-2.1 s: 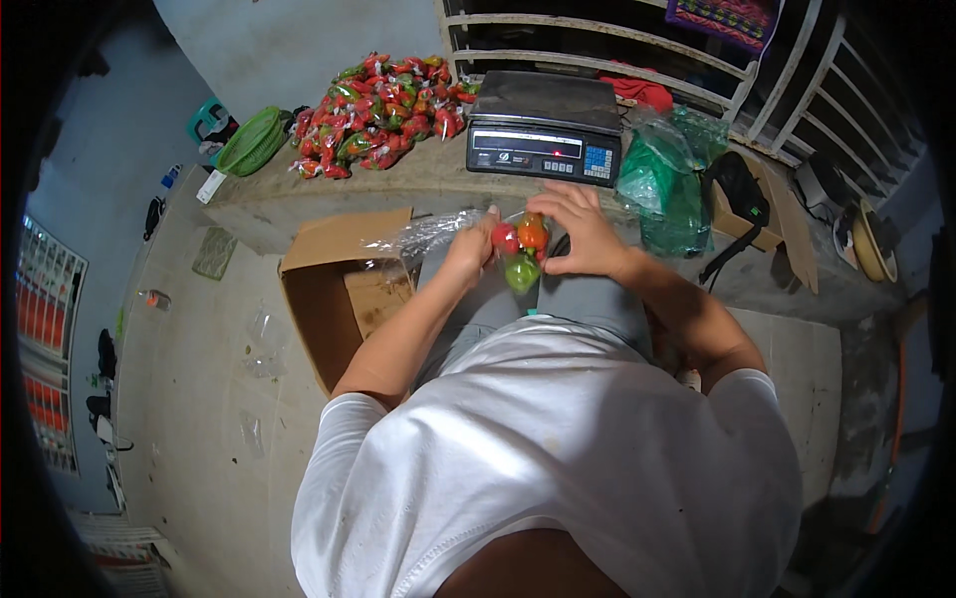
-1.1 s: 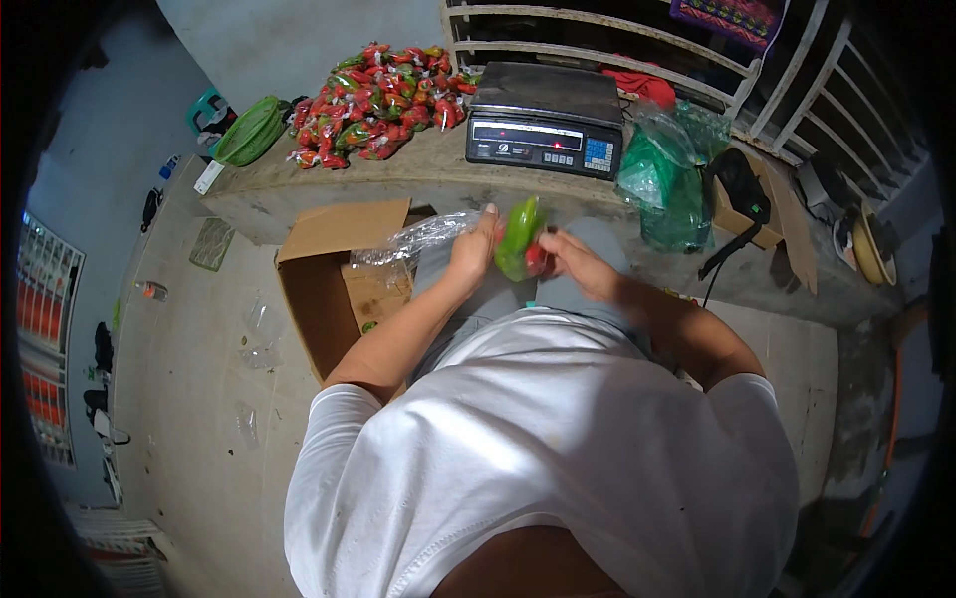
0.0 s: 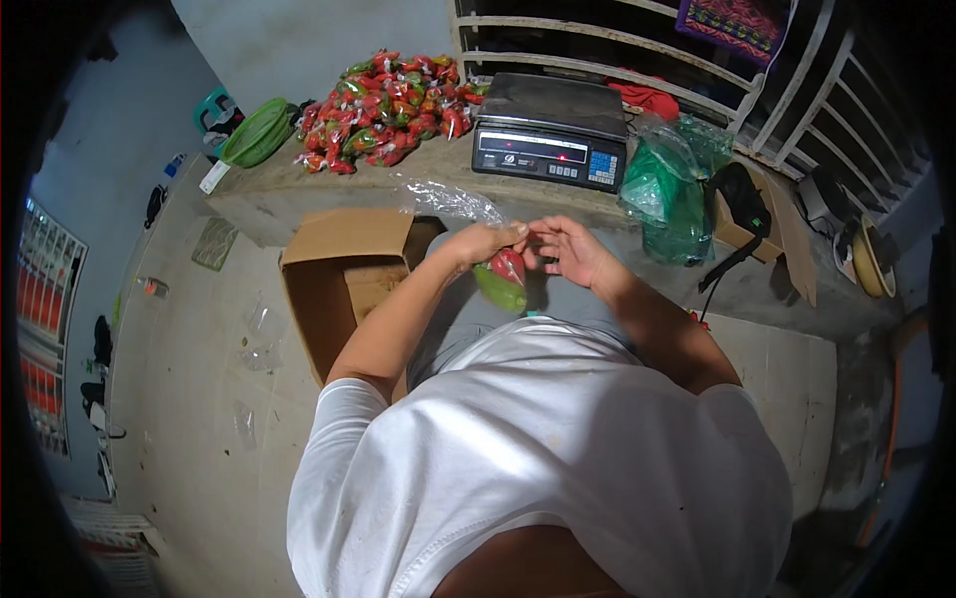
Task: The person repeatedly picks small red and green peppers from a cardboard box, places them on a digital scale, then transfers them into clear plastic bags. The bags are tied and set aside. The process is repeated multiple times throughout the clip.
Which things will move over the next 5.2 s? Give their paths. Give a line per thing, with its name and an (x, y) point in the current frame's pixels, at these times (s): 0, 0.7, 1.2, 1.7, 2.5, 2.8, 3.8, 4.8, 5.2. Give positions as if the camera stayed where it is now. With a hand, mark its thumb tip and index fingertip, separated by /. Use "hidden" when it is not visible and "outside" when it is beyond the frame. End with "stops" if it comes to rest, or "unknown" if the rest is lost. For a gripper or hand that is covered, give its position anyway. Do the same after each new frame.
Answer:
clear bag of peppers: (503, 280) (466, 312) (404, 347) (477, 295) (497, 295) (495, 313) (541, 267) (576, 195) (539, 180)
left hand: (525, 227)/(518, 251) (524, 295)/(505, 308) (462, 304)/(439, 331) (491, 256)/(492, 270) (506, 251)/(509, 266) (510, 267)/(509, 284) (539, 227)/(534, 230) (529, 183)/(528, 188) (520, 185)/(520, 190)
right hand: (538, 224)/(526, 236) (509, 325)/(481, 257) (564, 249)/(560, 247) (601, 195)/(595, 213) (521, 241)/(524, 229) (519, 265)/(509, 251) (569, 221)/(565, 236) (548, 260)/(541, 279) (546, 207)/(541, 224)

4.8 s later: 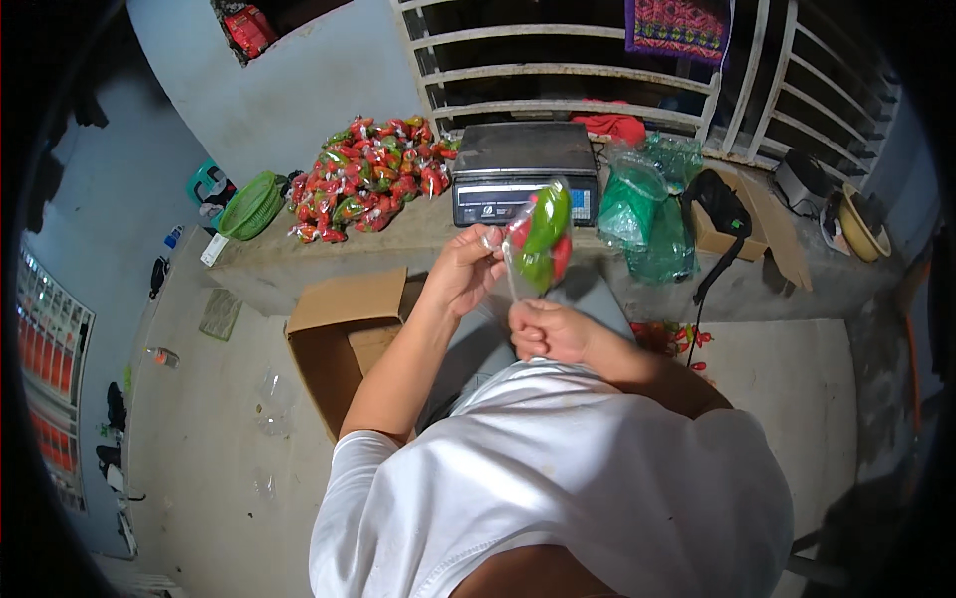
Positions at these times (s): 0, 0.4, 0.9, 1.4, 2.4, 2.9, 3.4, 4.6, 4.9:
clear bag of peppers: (539, 239) (505, 230) (508, 273) (514, 287) (555, 318) (561, 329) stops
left hand: (492, 236)/(493, 241) (489, 238)/(491, 242) (500, 265)/(499, 271) (503, 277)/(503, 280) (550, 287)/(553, 284) (557, 291)/(557, 290) stops
right hand: (523, 306)/(520, 324) (514, 255)/(512, 272) (519, 261)/(518, 270) (519, 270)/(521, 279) (556, 284)/(564, 281) (562, 301)/(569, 292) (565, 293)/(571, 294) stops

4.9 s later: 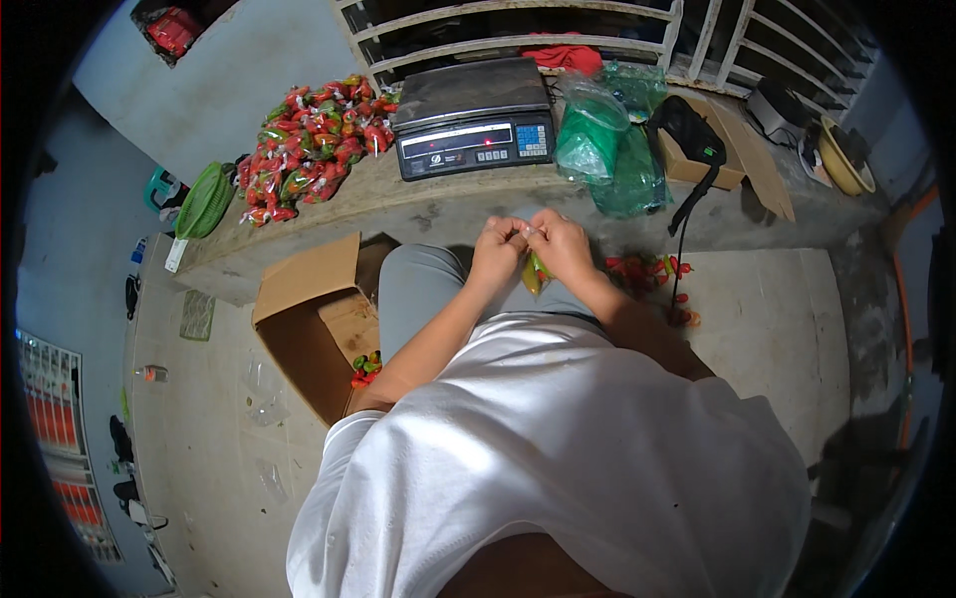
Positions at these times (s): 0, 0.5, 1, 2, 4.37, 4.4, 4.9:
clear bag of peppers: (533, 269) (534, 268) (530, 271) (482, 264) hidden hidden hidden
cardboard box: (318, 321) (318, 321) (318, 321) (318, 321) (368, 339) (371, 340) (358, 336)
left hand: (525, 231)/(526, 233) (524, 232)/(529, 235) (523, 232)/(530, 231) (461, 233)/(474, 233) (425, 381)/(405, 374) (426, 382)/(406, 375) (435, 380)/(420, 373)
right hand: (530, 231)/(537, 230) (535, 237)/(538, 231) (536, 235)/(537, 231) (457, 218)/(459, 218) (380, 201)/(372, 187) stops

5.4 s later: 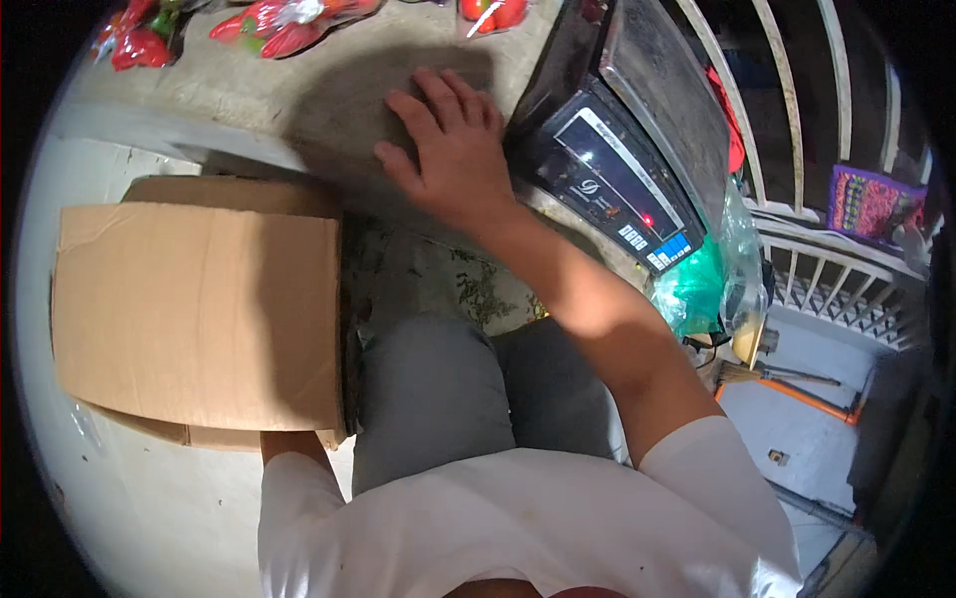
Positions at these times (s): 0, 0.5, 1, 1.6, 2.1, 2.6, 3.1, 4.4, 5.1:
cardboard box: (202, 314) (201, 309) (366, 575) stops
handful of red and green peppers: hidden hidden (268, 382) (424, 447) (447, 425) (710, 190) (699, 106) (713, 131) (706, 115)
left hand: (300, 323)/(286, 308) (300, 322)/(290, 313) (275, 381)/(273, 374) (428, 511)/(425, 434) (457, 477)/(455, 400) (700, 216)/(714, 145) (672, 132)/(687, 98) (718, 118)/(718, 72) (141, 456)/(110, 430)
right hand: (384, 151)/(398, 99) (377, 150)/(393, 97) (386, 193)/(393, 159) (633, 232)/(641, 226) (637, 225)/(644, 217) (638, 252)/(647, 239) (633, 255)/(644, 244) (636, 256)/(647, 245) (630, 240)/(644, 227)

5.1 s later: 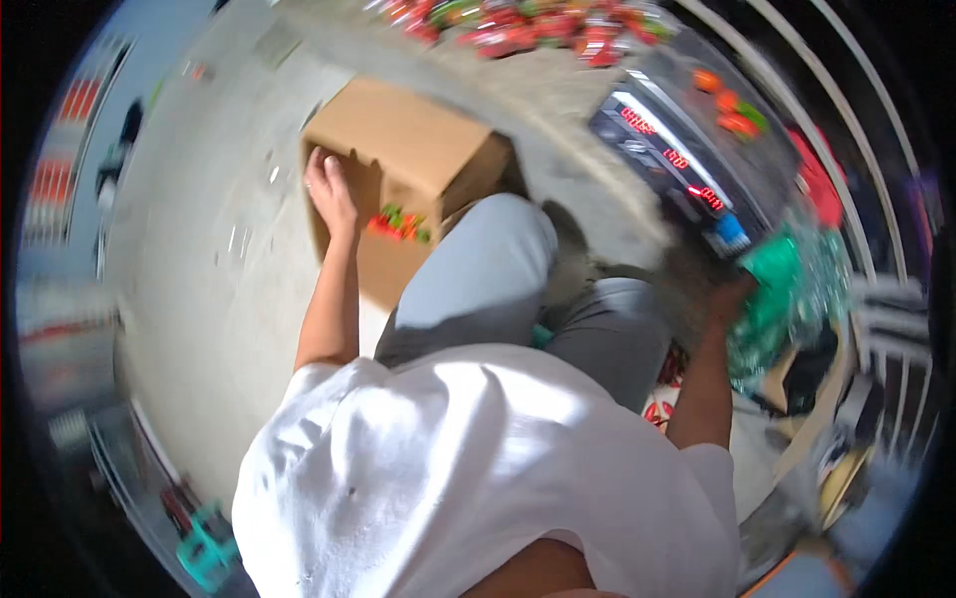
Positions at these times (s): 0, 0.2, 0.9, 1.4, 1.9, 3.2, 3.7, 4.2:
cardboard box: (400, 182) (395, 197) (380, 177) stops
green-orange pepper: hidden hidden hidden (372, 238) (705, 166) (746, 150) (795, 190) (633, 256)
left hand: (329, 166)/(319, 156) (334, 253)/(319, 253) (428, 219)/(434, 218) (362, 239)/(375, 232) (589, 250)/(593, 249) (587, 258)/(590, 268) (399, 263)/(405, 266) (462, 266)/(464, 261)
right hand: (728, 274)/(743, 265) (741, 284)/(749, 273) (682, 336)/(676, 317) (487, 248)/(472, 222) (693, 178)/(699, 162) (735, 163)/(765, 151) (783, 196)/(797, 193) (635, 276)/(645, 246)

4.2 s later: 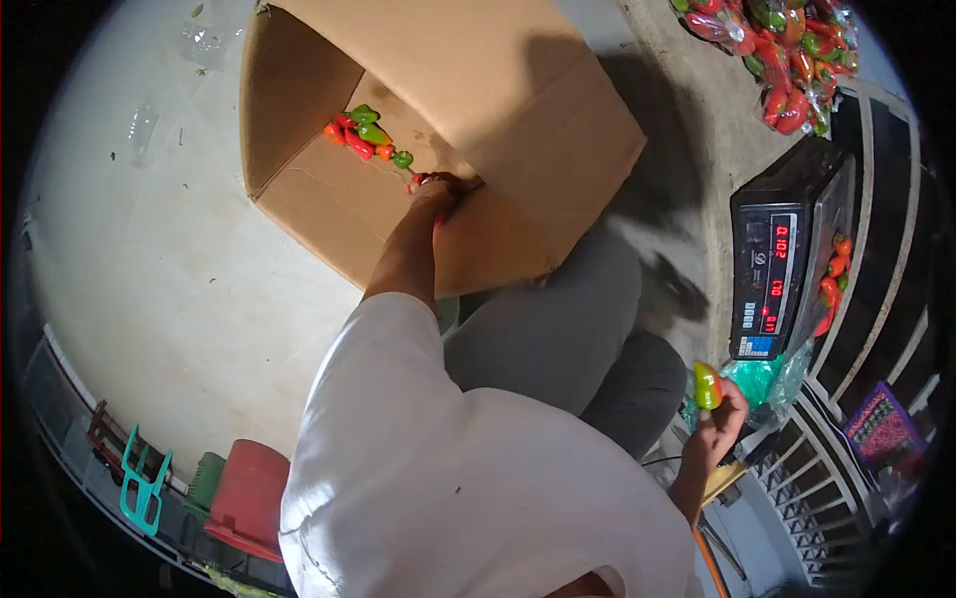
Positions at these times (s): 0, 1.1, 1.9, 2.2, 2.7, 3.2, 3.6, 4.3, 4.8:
empty clear plastic bag: hidden hidden hidden hidden hidden hidden (718, 348) (712, 382) (742, 353)
left hand: (447, 205)/(448, 194) (647, 385)/(656, 372) (644, 354)/(645, 350) (642, 351)/(645, 348) (640, 345)/(643, 341) (632, 328)/(633, 323) (662, 384)/(667, 375) (706, 372)/(734, 359) (756, 357)/(767, 349)
right hand: (702, 409)/(722, 386) (801, 337)/(806, 331) (807, 311)/(810, 307) (806, 308)/(809, 304) (745, 363)/(738, 364) (713, 378)/(718, 376) (717, 352)/(725, 351) (710, 400)/(714, 394) (716, 354)/(724, 349)

